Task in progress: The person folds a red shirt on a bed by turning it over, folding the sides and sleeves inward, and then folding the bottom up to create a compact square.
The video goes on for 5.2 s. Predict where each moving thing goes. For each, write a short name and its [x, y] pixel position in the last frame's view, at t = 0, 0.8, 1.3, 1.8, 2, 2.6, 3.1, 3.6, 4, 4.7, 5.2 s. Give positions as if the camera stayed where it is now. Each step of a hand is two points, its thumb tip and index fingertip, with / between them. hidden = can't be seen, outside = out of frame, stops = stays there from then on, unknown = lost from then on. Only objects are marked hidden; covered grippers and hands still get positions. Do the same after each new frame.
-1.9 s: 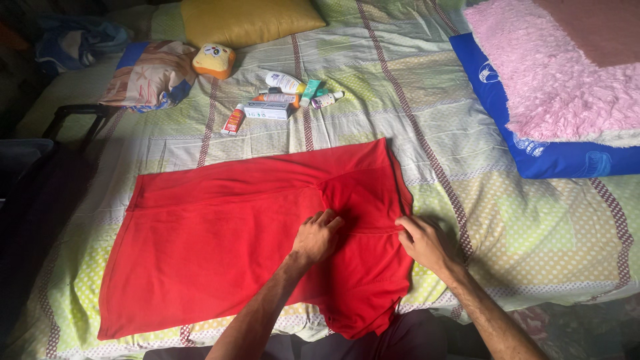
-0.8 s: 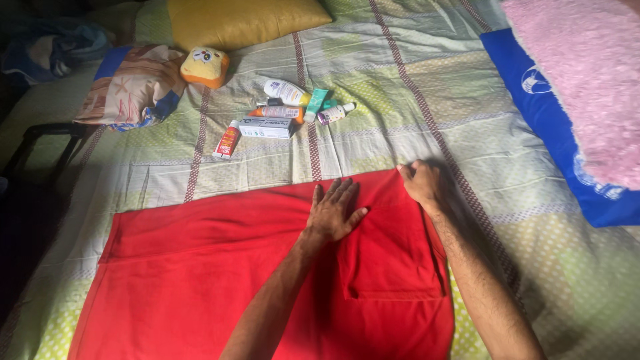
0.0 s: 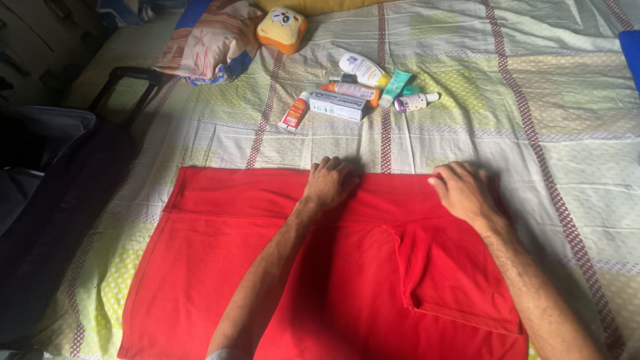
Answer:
red shirt: [320, 270] [316, 270] [306, 283] [307, 276] [308, 278] [311, 287] [309, 283] [309, 279] [310, 277] [310, 261] [308, 251]
left hand: [356, 182]/[351, 168] [369, 204]/[367, 187] outside/[477, 319] outside/[490, 353] outside outside [426, 345]/[436, 336] [406, 286]/[408, 290] [441, 302]/[452, 282] [446, 245]/[445, 230] [443, 209]/[443, 205]
right hand: [436, 180]/[439, 176] [433, 184]/[437, 175] [475, 259]/[478, 242] [497, 267]/[510, 272] [498, 274]/[514, 277] [515, 353]/[495, 327] [494, 334]/[494, 325] [495, 326]/[501, 323] [498, 338]/[506, 326] [502, 328]/[514, 326] [497, 324]/[519, 331]

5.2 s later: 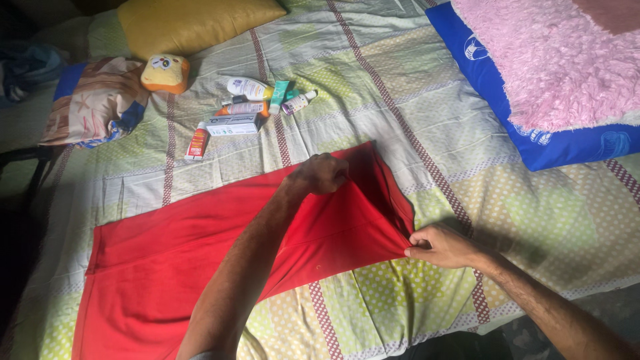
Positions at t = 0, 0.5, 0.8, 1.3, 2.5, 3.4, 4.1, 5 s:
red shirt: [240, 255] [233, 252] [236, 248] [248, 238] [253, 238] [262, 243] [255, 238] [234, 248]
left hand: [342, 180]/[342, 177] [341, 188]/[339, 167] [324, 201]/[313, 169] [316, 154]/[314, 156] [301, 174]/[292, 177] [293, 181]/[283, 172] [178, 286]/[174, 281] outside
right hand: [408, 254]/[426, 253] [399, 245]/[411, 229] [372, 215]/[381, 204] [331, 174]/[331, 149] [329, 152]/[330, 156] [342, 157]/[346, 151] [257, 267]/[253, 253] [177, 354]/[145, 340]

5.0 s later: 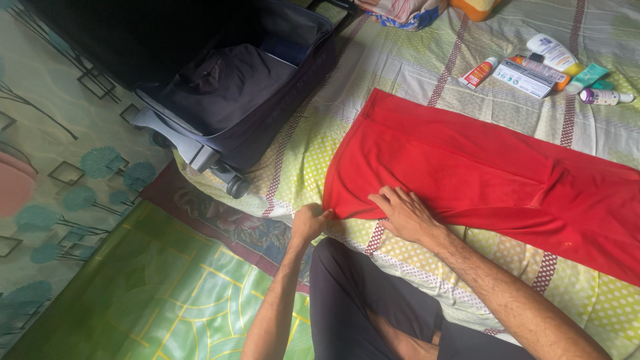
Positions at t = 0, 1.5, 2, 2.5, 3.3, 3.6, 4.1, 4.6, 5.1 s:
red shirt: [490, 185] [500, 176] [489, 173] [486, 166] [490, 172] [491, 174] [503, 182] [508, 183] [508, 185]
left hand: [331, 210]/[321, 214] [349, 131]/[345, 138] [358, 129]/[348, 132] [346, 150]/[342, 139] [384, 165]/[375, 137] [388, 181]/[373, 137] [389, 187]/[375, 137] [440, 198]/[434, 167] [444, 216]/[427, 161]
right hand: [384, 225]/[374, 197] [391, 160]/[401, 159] [394, 148]/[403, 149] [396, 152]/[403, 153] [397, 152]/[403, 151] [419, 174]/[430, 178] [451, 183]/[465, 186] [454, 185]/[466, 186] [483, 197]/[496, 197]

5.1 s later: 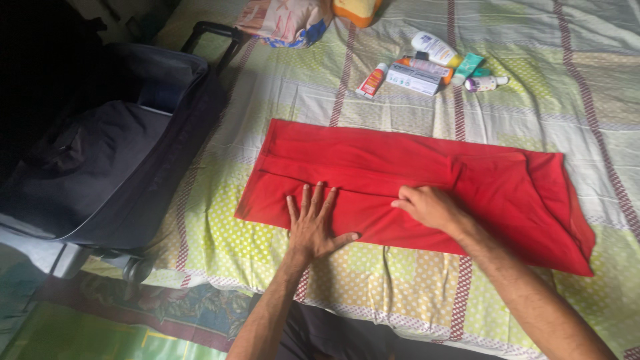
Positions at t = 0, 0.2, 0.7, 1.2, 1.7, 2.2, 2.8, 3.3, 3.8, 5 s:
red shirt: [412, 190] [414, 192] [412, 193] [404, 201] [401, 198] [407, 196] [409, 194] stops
left hand: [360, 238]/[332, 186] [359, 235]/[333, 184] [459, 174]/[435, 162] [480, 157]/[465, 157] [480, 153]/[466, 153] [542, 195]/[548, 178] [545, 204]/[538, 168] [545, 257]/[537, 238] [407, 207]/[409, 198] [387, 195]/[377, 195]
right hand: [394, 205]/[406, 202] [402, 206]/[414, 201] [526, 165]/[546, 160] [532, 161]/[540, 172] [547, 164]/[557, 171] [550, 217]/[575, 234] [583, 279]/[580, 257] [569, 274]/[580, 252] [518, 250]/[522, 242] [455, 202]/[456, 199]

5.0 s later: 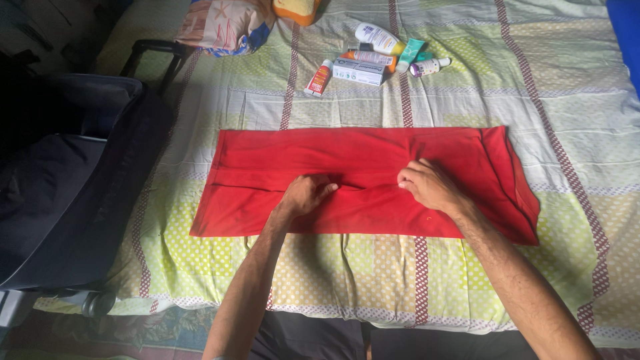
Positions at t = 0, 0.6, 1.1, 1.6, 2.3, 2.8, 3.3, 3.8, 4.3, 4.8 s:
red shirt: [362, 182] [360, 181] [363, 181] [359, 177] [349, 178] [345, 179] [348, 181] [358, 179] stops
left hand: [335, 187]/[328, 188] [326, 186]/[310, 187] [281, 185]/[271, 186] [245, 193]/[228, 190] [227, 176]/[205, 183] [210, 232]/[216, 216] [188, 235]/[195, 219] [309, 220]/[306, 193] [219, 207]/[198, 189] [309, 215]/[307, 191]
right hand: [402, 185]/[403, 182] [402, 184]/[401, 179] [365, 184]/[369, 184] [321, 201]/[319, 190] [302, 219]/[300, 194] [280, 236]/[286, 218] [295, 237]/[292, 226] [316, 205]/[314, 179] [301, 207]/[311, 183] [331, 207]/[336, 184]

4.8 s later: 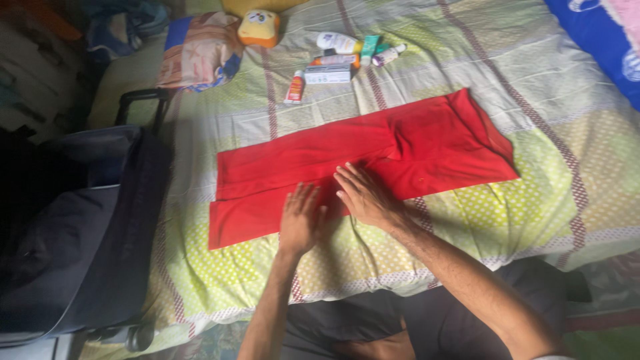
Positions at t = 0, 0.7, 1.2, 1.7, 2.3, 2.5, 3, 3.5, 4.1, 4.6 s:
red shirt: [360, 163] [367, 168] [364, 170] [364, 165] [333, 168] [326, 169] [329, 168] [367, 161] [394, 163] [401, 163]
left hand: [322, 209]/[315, 187] [469, 208]/[463, 178] [401, 199]/[401, 192] [228, 218]/[212, 212] [222, 214]/[210, 218] [219, 210]/[213, 214] [229, 208]/[223, 213] [287, 185]/[277, 178] [353, 199]/[342, 192] [375, 195]/[362, 188]
right hand: [340, 196]/[339, 175] [480, 170]/[484, 146] [476, 176]/[474, 159] [338, 197]/[328, 189] [234, 180]/[224, 178] [222, 183]/[213, 184] [222, 164]/[223, 166] [271, 137]/[263, 139] [326, 143]/[322, 142] [347, 140]/[344, 139]

